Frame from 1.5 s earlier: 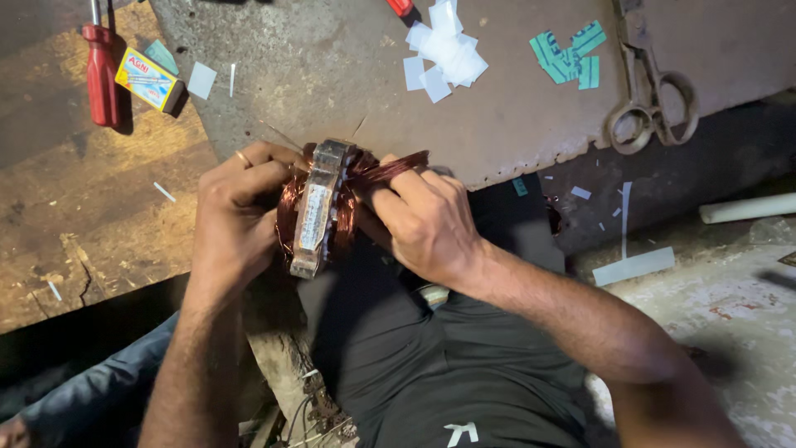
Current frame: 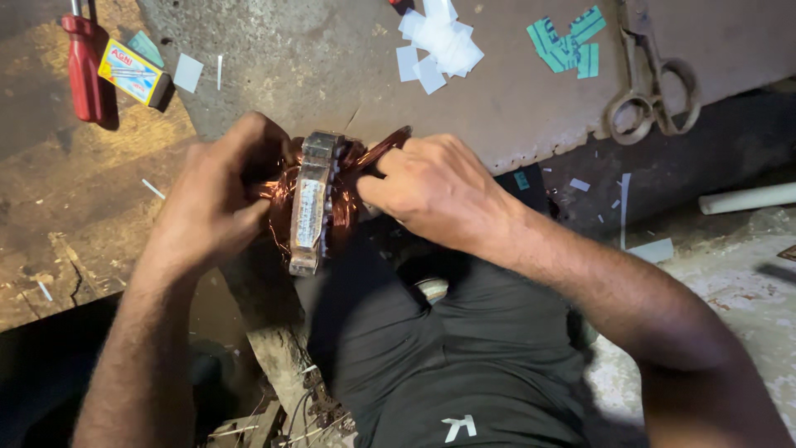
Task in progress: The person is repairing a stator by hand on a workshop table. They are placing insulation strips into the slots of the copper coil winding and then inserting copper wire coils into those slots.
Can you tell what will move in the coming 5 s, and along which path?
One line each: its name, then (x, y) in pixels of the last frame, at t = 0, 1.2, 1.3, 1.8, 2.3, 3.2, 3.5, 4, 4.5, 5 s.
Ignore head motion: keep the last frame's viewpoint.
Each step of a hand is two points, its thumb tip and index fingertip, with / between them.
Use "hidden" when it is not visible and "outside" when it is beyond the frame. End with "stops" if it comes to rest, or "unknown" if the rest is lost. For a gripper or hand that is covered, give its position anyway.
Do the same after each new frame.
stator with copper windings: (313, 203) (300, 208) (308, 206) (300, 205) (299, 188) (311, 193) (309, 198) (310, 199) (314, 209) (307, 218)
left hand: (271, 198)/(282, 152) (278, 219)/(280, 167) (267, 219)/(279, 156) (256, 194)/(250, 165) (263, 186)/(251, 144) (263, 211)/(283, 188) (260, 215)/(301, 172) (284, 212)/(298, 186) (283, 225)/(304, 186) (283, 226)/(297, 202)
right hand: (383, 185)/(390, 189) (350, 180)/(364, 178) (374, 185)/(373, 189) (378, 244)/(366, 211) (370, 229)/(353, 215) (386, 203)/(363, 188) (403, 200)/(393, 181) (397, 202)/(389, 175) (379, 216)/(346, 194) (379, 235)/(371, 221)

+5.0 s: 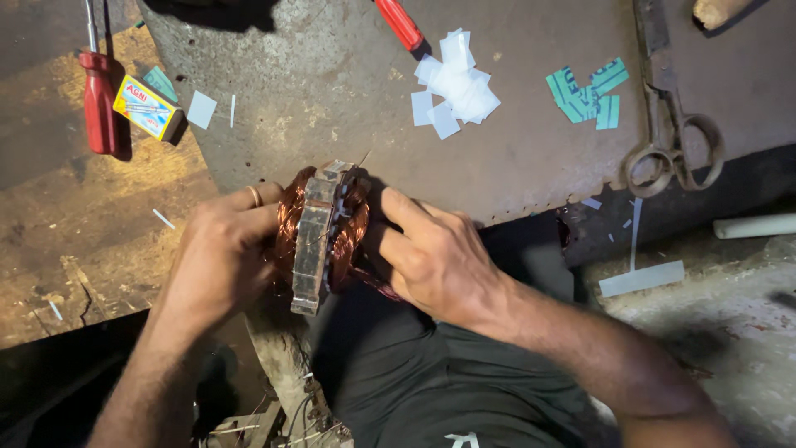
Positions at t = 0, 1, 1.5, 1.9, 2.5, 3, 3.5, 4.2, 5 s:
stator with copper windings: (318, 236) (306, 234) (311, 236) (325, 235) (326, 231) (325, 224) (299, 224) stops
left hand: (293, 242)/(308, 219) (292, 261)/(292, 210) (301, 227)/(292, 169) (298, 221)/(311, 166) (267, 235)/(298, 169) (316, 211)/(324, 181) (284, 186)/(273, 146) (313, 202)/(307, 140) (314, 175)/(313, 134)
right hand: (392, 256)/(384, 243) (394, 248)/(378, 233) (398, 251)/(395, 241) (402, 242)/(398, 240) (434, 245)/(405, 225) (431, 245)/(426, 221) (371, 295)/(308, 285) (442, 218)/(422, 212) (453, 210)/(427, 211)

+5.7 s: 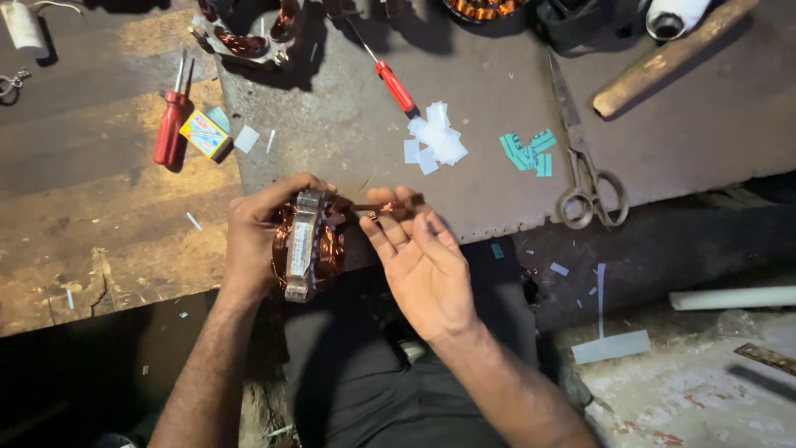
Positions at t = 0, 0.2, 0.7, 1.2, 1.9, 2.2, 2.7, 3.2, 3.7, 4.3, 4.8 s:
stator with copper windings: (305, 245) (305, 255) (315, 256) (319, 260) (319, 264) (318, 266) stops
left hand: (325, 223)/(324, 186) (327, 235)/(327, 198) (338, 246)/(330, 198) (322, 241)/(311, 186) (320, 252)/(329, 212) (306, 257)/(315, 205) (330, 273)/(339, 239) (327, 264)/(331, 241) (317, 268)/(324, 241) (315, 267)/(321, 241) (308, 264)/(316, 242)
right hand: (420, 219)/(400, 196) (416, 216)/(397, 223) (377, 280)/(368, 269) (384, 282)/(389, 277) (390, 287)/(399, 284) (393, 280)/(400, 277) (386, 290)/(400, 284) (377, 272)/(377, 262) (377, 278)/(392, 280) (363, 266)/(361, 253) (363, 258)/(358, 249)

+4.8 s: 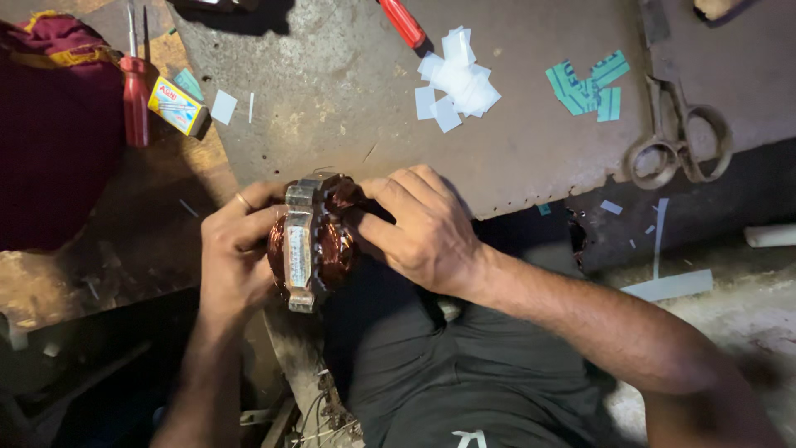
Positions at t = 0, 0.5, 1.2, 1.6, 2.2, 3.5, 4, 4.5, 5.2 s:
left hand: (300, 232)/(306, 206) (300, 240)/(302, 213) (309, 251)/(289, 217) (301, 244)/(305, 204) (295, 244)/(303, 200) (316, 228)/(316, 169) (313, 229)/(314, 171) (312, 237)/(321, 173) (302, 226)/(270, 141)
right hand: (362, 226)/(356, 216) (374, 227)/(365, 224) (358, 245)/(359, 231) (361, 233)/(362, 221) (388, 223)/(363, 216) (368, 243)/(368, 232) (391, 263)/(379, 255) (398, 253)/(403, 246) (414, 197)/(420, 142)

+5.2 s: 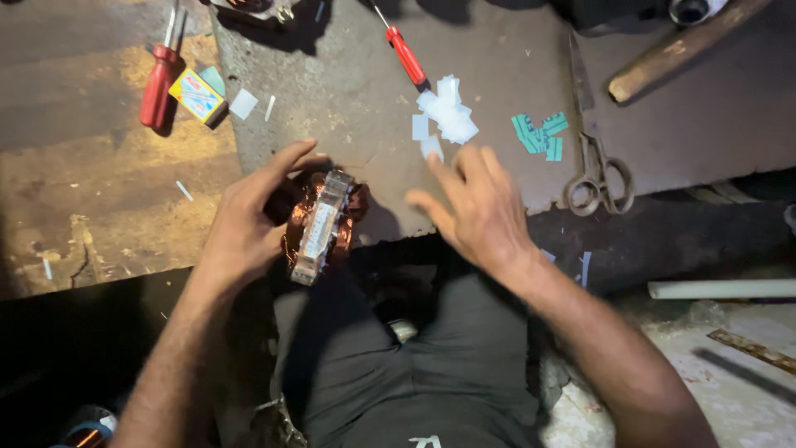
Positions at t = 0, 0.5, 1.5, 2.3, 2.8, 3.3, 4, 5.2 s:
small white insulation strip: (432, 148) (401, 292) (373, 235) hidden hidden hidden hidden hidden
left hand: (322, 216)/(309, 141) (387, 311)/(372, 280) (258, 280)/(260, 271) (321, 216)/(312, 177) (324, 213)/(323, 180) (319, 222)/(324, 179) (334, 212)/(331, 182) (326, 217)/(320, 191)
right hand: (418, 202)/(430, 157) (419, 293)/(417, 280) (391, 244)/(393, 233) (397, 233)/(395, 237) (396, 229)/(396, 237) (394, 231)/(396, 236) (391, 228)/(401, 225) (382, 231)/(395, 232)

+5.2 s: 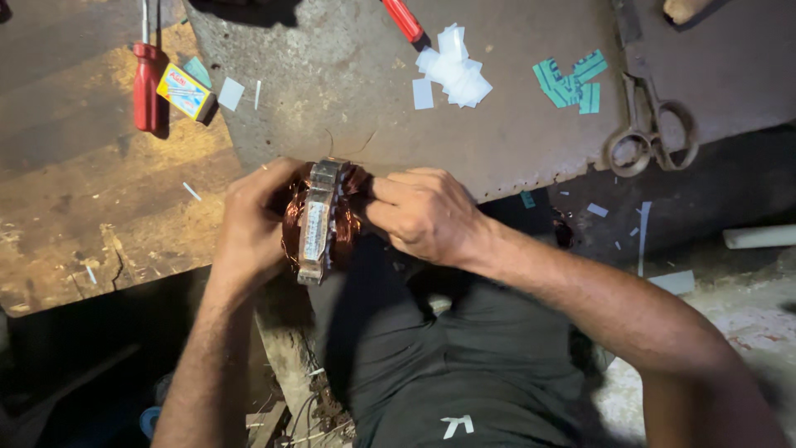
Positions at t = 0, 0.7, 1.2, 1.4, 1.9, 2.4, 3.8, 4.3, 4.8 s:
left hand: (318, 207)/(310, 180) (310, 206)/(312, 175) (317, 208)/(314, 160) (331, 211)/(343, 150) (322, 212)/(324, 149) (313, 212)/(305, 181) (310, 190)/(316, 172) (304, 201)/(319, 166) (301, 185)/(296, 150)
right hand: (379, 218)/(391, 219) (395, 229)/(411, 229) (404, 234)/(405, 227) (398, 232)/(412, 227) (399, 230)/(398, 221) (345, 196)/(357, 174) (388, 223)/(371, 214) (345, 188)/(338, 132) (356, 182)/(333, 151)

